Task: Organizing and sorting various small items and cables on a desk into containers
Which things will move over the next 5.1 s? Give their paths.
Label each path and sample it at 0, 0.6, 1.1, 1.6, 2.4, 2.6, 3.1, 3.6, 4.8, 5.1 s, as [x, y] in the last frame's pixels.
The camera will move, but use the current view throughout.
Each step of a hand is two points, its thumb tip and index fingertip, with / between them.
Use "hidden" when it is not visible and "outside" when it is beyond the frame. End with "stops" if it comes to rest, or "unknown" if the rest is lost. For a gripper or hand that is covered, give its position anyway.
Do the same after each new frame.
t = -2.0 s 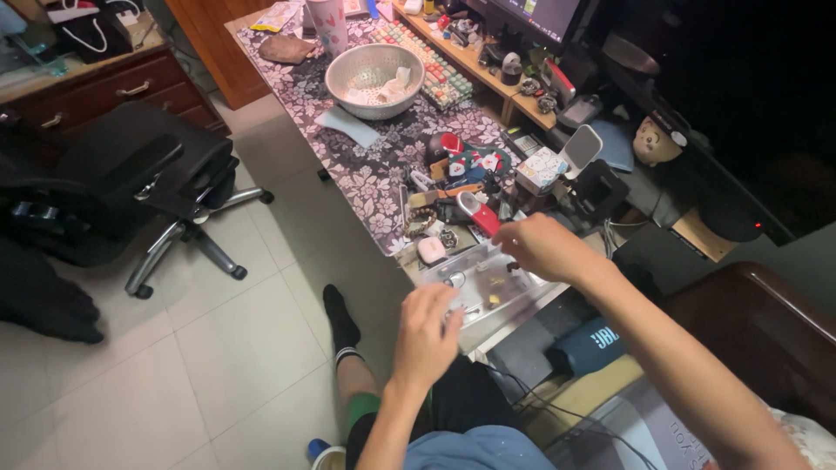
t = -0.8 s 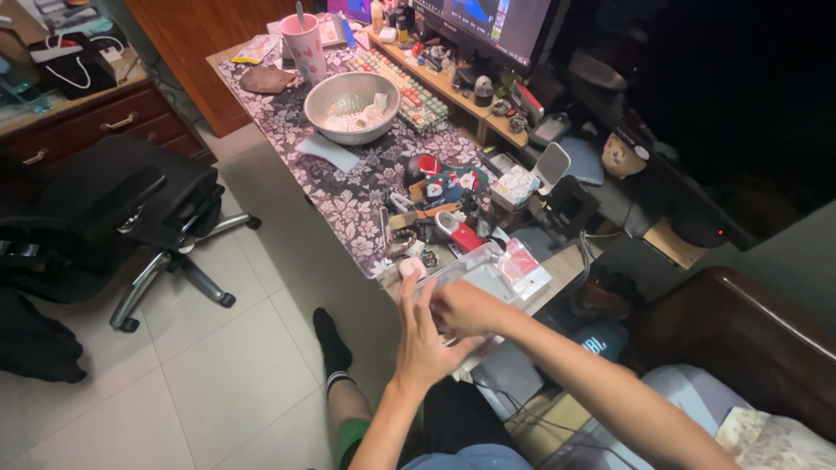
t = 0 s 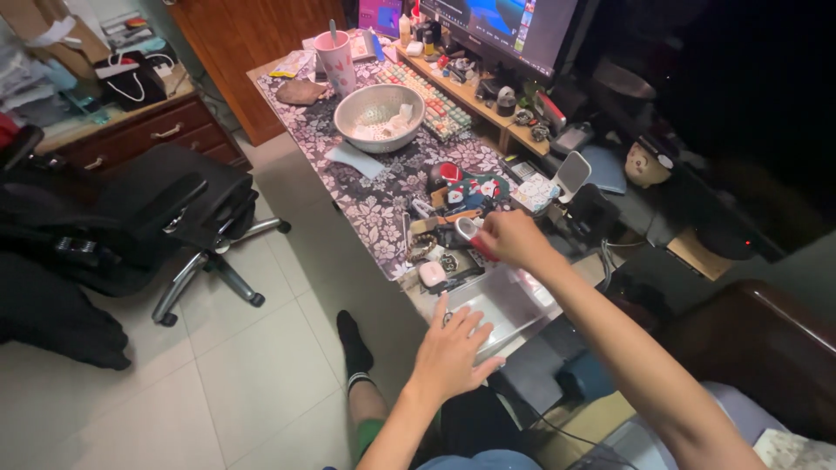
red gadget with white ring: [478, 238] [473, 263] [475, 304] [484, 297] stops
flat black rectangular device: hidden [459, 240] [459, 240] [459, 240] [467, 217] [470, 210] [476, 279] [498, 317] [490, 326] [490, 326]
left hand: [504, 357]/[486, 329] [503, 351]/[477, 337] [474, 320]/[455, 286] [474, 312]/[462, 281] [477, 314]/[460, 276] [483, 300]/[459, 270] [476, 301]/[467, 276] [483, 334]/[481, 316] [483, 342]/[484, 342] [475, 305]/[475, 305]
right hand: [479, 234]/[486, 236] [484, 266]/[480, 261] [484, 304]/[484, 301] [486, 308]/[487, 295] [478, 234]/[474, 208] [495, 225]/[475, 199] [489, 276]/[497, 269] [511, 260]/[514, 268] [498, 241]/[487, 236] [501, 234]/[492, 232]

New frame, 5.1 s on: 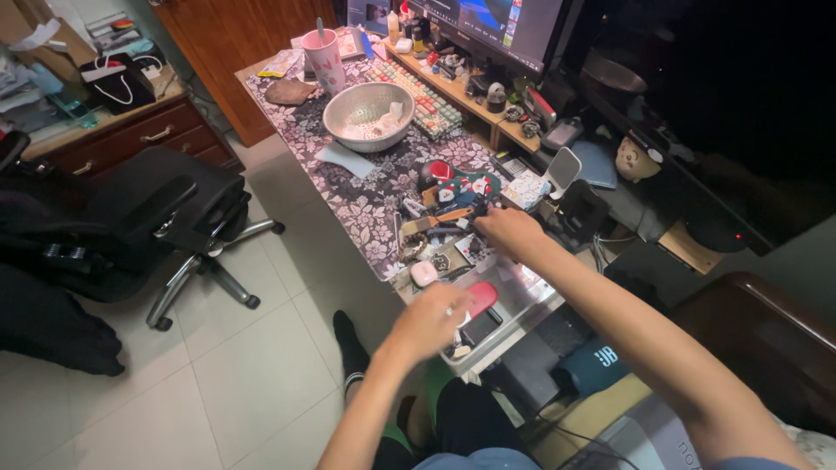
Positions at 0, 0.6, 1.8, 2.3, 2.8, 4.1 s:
pink earbud case: [423, 273] [422, 263] [462, 282] [468, 282] [467, 287] [465, 289]
left hand: [468, 307]/[469, 307] [433, 272]/[424, 255] [448, 271]/[452, 261] [455, 279]/[456, 268] [463, 286]/[456, 269] [448, 281]/[454, 270]
right hand: [493, 234]/[485, 232] [462, 238]/[459, 235] [468, 295]/[472, 268] [473, 292]/[477, 264] [470, 297]/[477, 271] [470, 297]/[476, 273]

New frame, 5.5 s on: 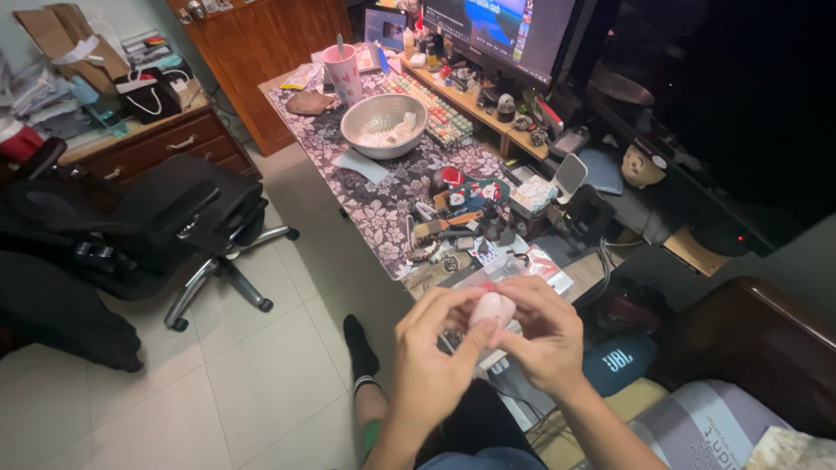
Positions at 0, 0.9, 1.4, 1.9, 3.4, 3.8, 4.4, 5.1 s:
clear plastic storage box: [486, 320] [493, 305] [496, 303] [488, 305] stops
slim black stick: hidden hidden hidden hidden [465, 252] [458, 282] hidden hidden
left hand: [494, 318]/[488, 295] [494, 317]/[488, 306] [497, 317]/[489, 312] [488, 325]/[488, 320] [418, 299]/[419, 282] [458, 296]/[452, 290] [453, 294]/[453, 291] [460, 305]/[455, 300]
right hand: [486, 338]/[497, 291] [521, 292]/[509, 263] [499, 277]/[511, 252] [452, 241]/[438, 224] [459, 242]/[449, 234] [464, 276]/[458, 270] [451, 212]/[436, 200] [422, 250]/[427, 247]

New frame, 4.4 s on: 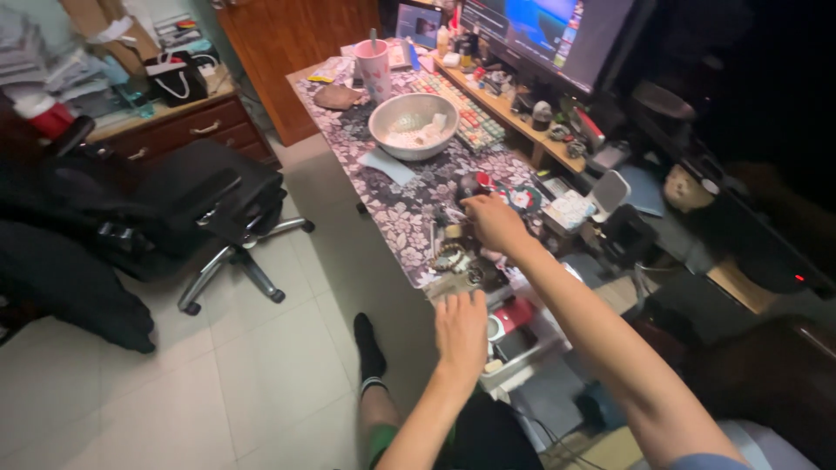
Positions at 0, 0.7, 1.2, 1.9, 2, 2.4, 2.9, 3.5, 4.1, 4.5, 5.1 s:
green and red Santa socks: [513, 195] [513, 195] [513, 195] [513, 195] [513, 195] [513, 195] [490, 179] [486, 131] [423, 264] [383, 365] [339, 410]
small black clip-like gadget: hidden hidden hidden [429, 205] [433, 197] [447, 247] [391, 241] [410, 222] hidden hidden hidden
left hand: [477, 307]/[478, 304] [484, 319]/[479, 313] [430, 250]/[412, 229] [424, 254]/[421, 246] [429, 264]/[427, 252] [454, 251]/[440, 226] [395, 232]/[390, 241] [429, 207]/[405, 202] [385, 316]/[396, 296] [361, 422]/[348, 416] [331, 403]/[318, 408]
right hand: [478, 219]/[464, 206] [446, 257]/[451, 254] [432, 227]/[432, 230] [423, 210]/[427, 202] [426, 201]/[424, 194] [467, 246]/[453, 236] [484, 191]/[495, 181] [522, 118]/[518, 108] [435, 209]/[431, 217] [389, 329]/[373, 285] [351, 378]/[338, 350]

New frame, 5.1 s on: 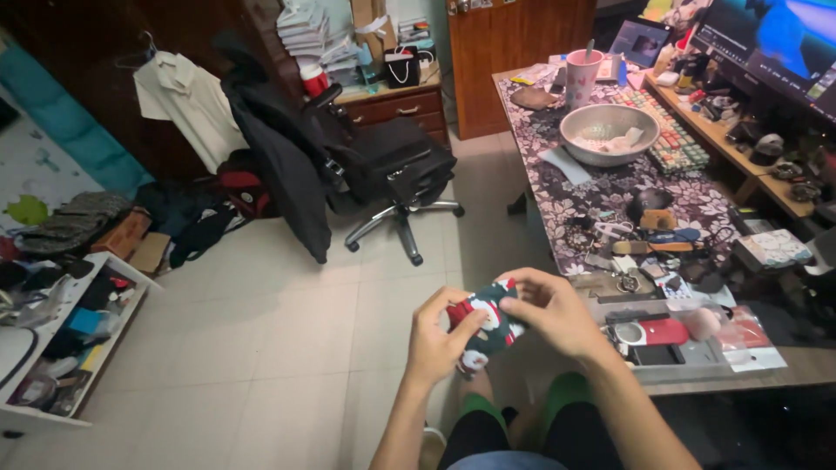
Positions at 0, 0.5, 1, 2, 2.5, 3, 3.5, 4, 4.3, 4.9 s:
green and red Santa socks: [485, 325] [502, 319] [513, 346] [499, 325] [514, 341] [530, 341] [535, 334] [551, 315] [533, 317] [510, 294]
left hand: [484, 312]/[473, 313] [471, 321]/[484, 319] [499, 325]/[492, 324] [491, 319]/[493, 317] [503, 327]/[500, 326] [512, 329]/[506, 330] [529, 330]/[510, 278] [540, 326]/[537, 317] [528, 320]/[531, 309] [511, 323]/[490, 324]
right hand: [500, 306]/[494, 284] [522, 274]/[520, 287] [513, 297]/[496, 289] [510, 317]/[522, 307] [516, 326]/[529, 313] [529, 321]/[540, 295] [532, 323]/[529, 295] [559, 284]/[556, 283] [550, 257]/[544, 257] [542, 237]/[535, 246]

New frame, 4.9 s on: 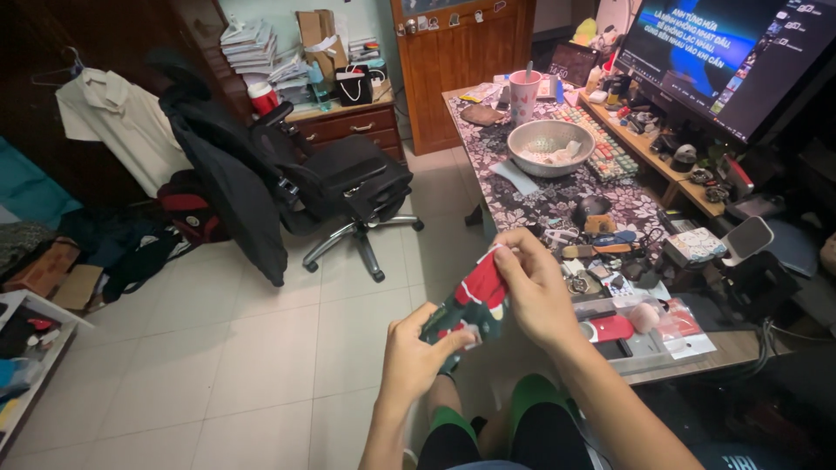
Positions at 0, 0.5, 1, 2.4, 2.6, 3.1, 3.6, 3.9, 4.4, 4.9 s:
green and red Santa socks: [472, 305] [446, 267] [427, 299] [441, 312] [445, 306] [462, 296] [467, 300] [467, 307] [469, 315] [467, 317]
left hand: [475, 335]/[455, 336] [442, 298]/[443, 281] [402, 312]/[453, 287] [384, 292]/[441, 268] [385, 301]/[439, 288] [462, 321]/[448, 281] [461, 311]/[460, 301] [448, 314]/[456, 304] [448, 312]/[460, 298] [431, 312]/[449, 297]
right hand: [498, 249]/[493, 257] [462, 270]/[460, 266] [441, 310]/[442, 301] [437, 323]/[428, 319] [454, 303]/[448, 303] [480, 286]/[480, 284] [488, 288]/[489, 288] [487, 288]/[483, 289] [471, 309]/[474, 291] [476, 296]/[481, 292]

